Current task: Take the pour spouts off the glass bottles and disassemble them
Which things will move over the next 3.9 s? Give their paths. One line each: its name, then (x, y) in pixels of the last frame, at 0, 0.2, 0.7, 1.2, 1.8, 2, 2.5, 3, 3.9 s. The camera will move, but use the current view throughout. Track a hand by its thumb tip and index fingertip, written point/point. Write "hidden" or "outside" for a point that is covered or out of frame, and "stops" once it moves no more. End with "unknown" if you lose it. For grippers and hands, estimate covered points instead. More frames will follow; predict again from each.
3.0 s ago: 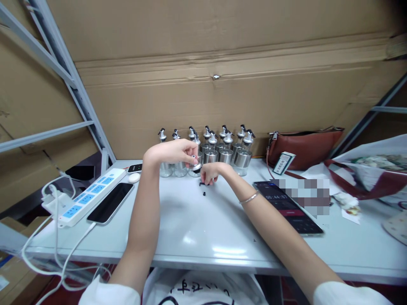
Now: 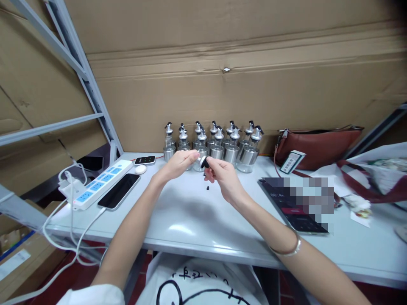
silver pour spout: (201, 161) (199, 162) (200, 165) (198, 167) (191, 168) (184, 165) (188, 173) stops
round black cap: (205, 163) (203, 164) (205, 166) (201, 168) (195, 169) (200, 168) (189, 196) stops
left hand: (200, 152)/(189, 163) (199, 153)/(188, 164) (199, 157)/(189, 168) (198, 159)/(188, 169) (193, 157)/(181, 169) (186, 158)/(179, 170) (187, 176)/(185, 175) (186, 175)/(184, 175) (187, 175)/(187, 174)
right hand: (205, 156)/(210, 173) (205, 162)/(210, 175) (205, 168)/(207, 171) (202, 167)/(213, 169) (201, 173)/(199, 177) (202, 175)/(197, 174) (204, 187)/(196, 184) (211, 193)/(208, 192) (217, 179)/(209, 182)

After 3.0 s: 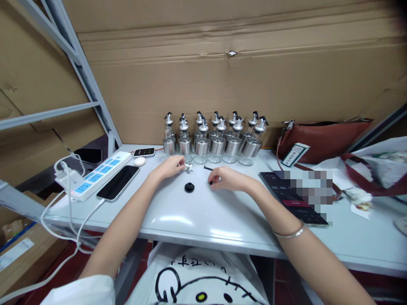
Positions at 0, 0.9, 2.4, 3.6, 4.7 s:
glass bottle with steel sleeve: (185, 147) (185, 147) (185, 150) (182, 170) (182, 168)
silver pour spout: (184, 125) (184, 125) (184, 126) (209, 156) (206, 159)
black spout lever: (182, 118) (182, 118) hidden (212, 154) (216, 155)
left hand: (186, 167)/(184, 167) (187, 167)/(187, 166) (187, 128)/(184, 124) (207, 168)/(209, 154) (209, 171)/(207, 148)
right hand: (212, 185)/(209, 184) (217, 171)/(210, 174) (215, 159)/(208, 155) (210, 159)/(207, 152) (213, 159)/(211, 156)

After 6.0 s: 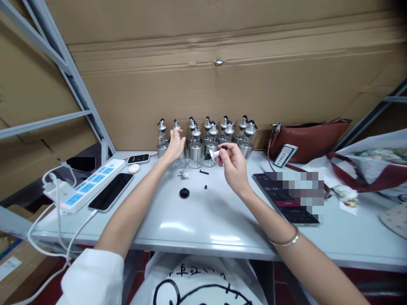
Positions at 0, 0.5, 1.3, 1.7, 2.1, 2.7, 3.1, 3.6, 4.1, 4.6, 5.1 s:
silver pour spout: (214, 154) (200, 164) (197, 168) (188, 161) (185, 159) (186, 160) (186, 160) (186, 160) (187, 160) (189, 163) (190, 166)
round black cap: (206, 159) (195, 167) (193, 172) (184, 164) (182, 162) (182, 163) (182, 163) (182, 163) (183, 164) (185, 166) (186, 169)
black spout lever: (223, 147) (206, 156) (203, 162) (219, 159) (210, 175) (207, 178) (208, 179) (208, 179) (205, 179) stops
left hand: (183, 139)/(183, 132) (200, 172)/(193, 153) (200, 178)/(197, 169) (191, 167)/(190, 161) (188, 165)/(186, 159) (188, 166)/(186, 160) (188, 166)/(186, 160) (187, 166)/(186, 160) (188, 167)/(187, 160) (190, 169)/(189, 163) (190, 171)/(190, 167)
right hand: (220, 149)/(220, 149) (203, 158)/(206, 154) (201, 169)/(198, 159) (222, 154)/(213, 160) (211, 169)/(213, 171) (215, 176)/(211, 178) (215, 176)/(206, 174) (223, 176)/(210, 178) (220, 177)/(207, 182) (218, 176)/(205, 177) (221, 185)/(206, 192)

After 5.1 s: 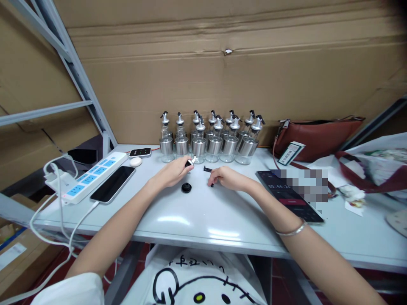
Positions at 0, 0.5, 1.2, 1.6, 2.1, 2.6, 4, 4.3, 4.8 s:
silver pour spout: (192, 161) (192, 161) (193, 162) (194, 167) (199, 172) (201, 174) (195, 161) stops
round black cap: (188, 164) (188, 164) (189, 164) (188, 172) hidden hidden hidden hidden hidden
small black plug: hidden hidden hidden hidden hidden hidden (210, 163) (210, 174) (214, 183)
left hand: (192, 166)/(192, 161) (192, 166)/(193, 161) (193, 167)/(194, 162) (190, 172)/(196, 169) (201, 175)/(199, 174) (204, 177)/(202, 176) (197, 164)/(195, 164) stops
right hand: (223, 181)/(208, 188) (225, 171)/(209, 171) (220, 172)/(209, 174) (206, 167)/(200, 163) (205, 169)/(203, 174) (203, 167)/(215, 178) (208, 166)/(212, 166) (207, 172)/(209, 171) (207, 180)/(222, 184)

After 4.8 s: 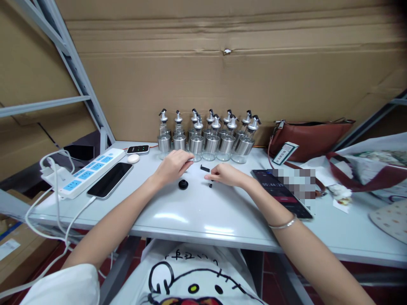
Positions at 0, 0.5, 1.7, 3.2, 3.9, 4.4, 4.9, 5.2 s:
silver pour spout: (192, 159) (191, 160) (197, 164) (194, 163) (183, 155) (181, 161) (182, 165) (182, 165)
round black cap: hidden hidden hidden (198, 166) (195, 164) (196, 180) (193, 186) (191, 188)
left hand: (192, 162)/(193, 160) (192, 163)/(193, 161) (196, 166)/(191, 165) (193, 160)/(185, 166) (180, 148)/(172, 158) (181, 160)/(181, 163) (186, 169)/(188, 163) (186, 168)/(188, 164)
right hand: (203, 177)/(218, 182) (205, 178)/(212, 186) (200, 162)/(205, 164) (199, 159)/(205, 166) (199, 167)/(200, 175) (195, 184)/(191, 183) (192, 189)/(182, 178) (188, 192)/(178, 186)

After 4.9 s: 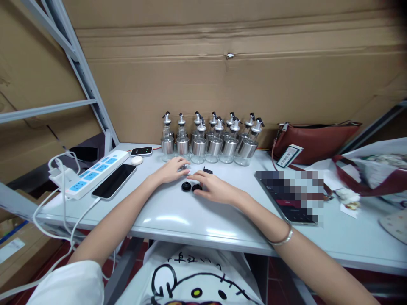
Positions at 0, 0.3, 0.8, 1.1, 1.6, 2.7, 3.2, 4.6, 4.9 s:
glass bottle with steel sleeve: (199, 148) (199, 148) (199, 148) (199, 148) (200, 148) (216, 168) (229, 190) (213, 158) (207, 149)
silver pour spout with black lever: (202, 126) (202, 126) (202, 126) (202, 126) (199, 124) (207, 130) (220, 141) (198, 128) (194, 124)
left hand: (189, 170)/(191, 165) (189, 170)/(191, 165) (189, 168)/(190, 162) (198, 145)/(195, 130) (204, 130)/(201, 123) (227, 141)/(218, 141) (244, 163)/(232, 158) (213, 137)/(211, 130) (208, 132)/(206, 127)
right hand: (196, 191)/(185, 180) (191, 194)/(181, 188) (194, 192)/(187, 185) (196, 179)/(191, 173) (215, 156)/(211, 150) (217, 186)/(208, 173) (248, 211)/(214, 195) (204, 168)/(206, 160) (223, 147)/(224, 143)

